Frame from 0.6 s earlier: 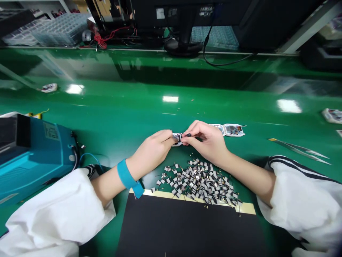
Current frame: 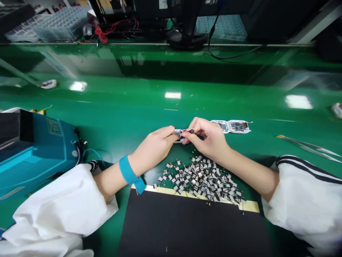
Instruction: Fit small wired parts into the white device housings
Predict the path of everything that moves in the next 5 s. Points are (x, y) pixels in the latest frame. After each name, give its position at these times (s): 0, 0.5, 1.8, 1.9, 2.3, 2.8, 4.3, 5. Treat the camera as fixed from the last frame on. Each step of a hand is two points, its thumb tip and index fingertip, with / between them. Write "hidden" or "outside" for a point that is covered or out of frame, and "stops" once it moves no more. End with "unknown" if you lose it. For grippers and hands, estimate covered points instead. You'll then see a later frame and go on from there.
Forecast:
slim black hand tool: (190, 132) (190, 133) (200, 127) (200, 127) (202, 126) (201, 126) (196, 127) (197, 127)
right hand: (181, 137)/(195, 140) (181, 137)/(198, 139) (191, 126)/(209, 129) (192, 126)/(210, 129) (192, 126)/(209, 129) (191, 127)/(208, 130) (190, 125)/(206, 130) (190, 126)/(202, 130)

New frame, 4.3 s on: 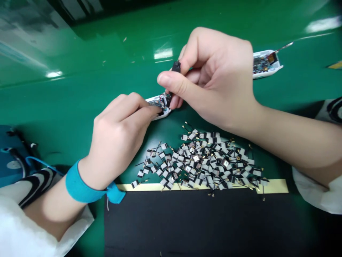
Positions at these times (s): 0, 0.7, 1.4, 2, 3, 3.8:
white device housing with circuit board: (159, 107) (159, 106) (159, 107) (157, 109) (156, 108) (174, 125)
slim black hand tool: (173, 77) (173, 78) (173, 78) (167, 90) (165, 95) hidden
left hand: (154, 114)/(161, 113) (156, 114)/(161, 111) (156, 113)/(160, 110) (156, 114)/(159, 112) (158, 114)/(159, 114) (152, 131)/(154, 75)
right hand: (159, 79)/(194, 80) (159, 79)/(186, 81) (159, 78)/(188, 80) (150, 102)/(187, 94) (146, 107)/(180, 103) (166, 108)/(164, 104)

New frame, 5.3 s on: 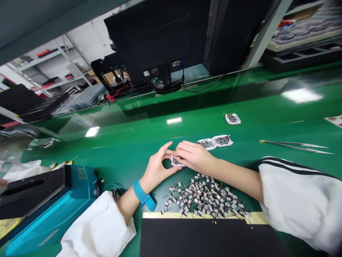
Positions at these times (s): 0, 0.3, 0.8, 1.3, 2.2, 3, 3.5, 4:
white device housing with circuit board: (178, 161) (176, 158) (176, 159) (173, 161) (171, 159) (147, 130) stops
white device housing with circuit board: (232, 119) (232, 119) (232, 119) (232, 119) (232, 119) (200, 124) (171, 159) (177, 163)
left hand: (182, 169)/(173, 143) (179, 165)/(172, 143) (180, 166)/(170, 144) (179, 167)/(172, 146) (179, 165)/(173, 146) (182, 187)/(195, 197) (180, 190)/(188, 192) (177, 187)/(186, 186)
right hand: (174, 156)/(175, 157) (177, 154)/(173, 153) (174, 152)/(174, 154) (179, 157)/(177, 160) (170, 158)/(167, 157) (197, 128)/(198, 118) (172, 157)/(167, 152) (176, 157)/(174, 155)

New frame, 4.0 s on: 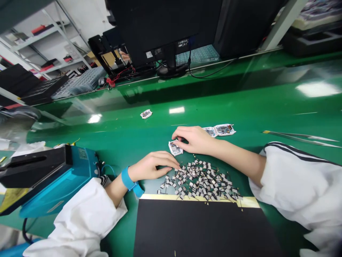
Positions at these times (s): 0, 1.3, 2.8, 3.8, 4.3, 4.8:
left hand: (173, 170)/(182, 170) (169, 161)/(175, 157) (172, 154)/(175, 152) stops
right hand: (175, 143)/(173, 141) (173, 153)/(176, 150) (175, 157)/(171, 148) stops

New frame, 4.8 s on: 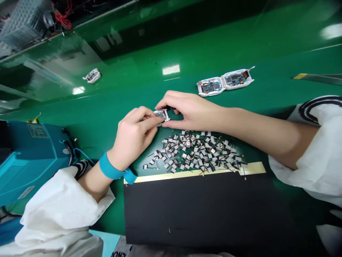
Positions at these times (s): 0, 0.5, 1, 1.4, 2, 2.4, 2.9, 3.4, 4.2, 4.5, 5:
slim black hand tool: hidden (175, 99) (166, 111) (166, 113) (162, 114) (175, 94) (173, 98) (173, 99) (171, 103) (167, 109) (162, 119)
left hand: (158, 123)/(164, 121) (158, 123)/(164, 121) (158, 123)/(164, 123) (159, 123)/(162, 124) (157, 123)/(161, 122) (157, 122)/(163, 122) (157, 121)/(164, 120) (156, 121)/(164, 121) (157, 121)/(165, 120) (158, 121)/(163, 121) (158, 122)/(159, 126)
right hand: (163, 124)/(158, 112) (169, 103)/(164, 102) (163, 113)/(166, 115) (165, 112)/(172, 118) (163, 115)/(170, 121) (170, 93)/(183, 94) (169, 99)/(183, 94) (168, 100)/(182, 98) (166, 106)/(178, 104) (161, 114)/(172, 113) (163, 118)/(171, 124)

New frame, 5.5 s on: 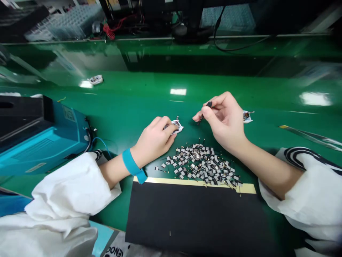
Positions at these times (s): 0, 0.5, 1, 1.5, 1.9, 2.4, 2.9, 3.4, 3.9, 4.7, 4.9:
white device housing with circuit board: (176, 126) (176, 126) (178, 130) (180, 135) (180, 133) (182, 135) (183, 136) (179, 134) (180, 134) (164, 102) (153, 80)
left hand: (175, 134)/(176, 128) (170, 135)/(181, 107) (179, 137)/(181, 113) (184, 144)/(185, 119) (181, 141)/(178, 119) (185, 145)/(177, 126) (185, 144)/(172, 135) (182, 142)/(169, 134) (183, 142)/(170, 133) (167, 106)/(157, 103) (158, 80)/(154, 79)
right hand: (199, 110)/(208, 110) (179, 131)/(178, 128) (180, 128)/(181, 128) (182, 128)/(183, 131) (183, 127)/(175, 126) (179, 130)/(181, 132) (180, 129)/(184, 133) (183, 130)/(178, 131) (179, 128)/(179, 129) (206, 112)/(201, 103) (217, 121)/(220, 109)

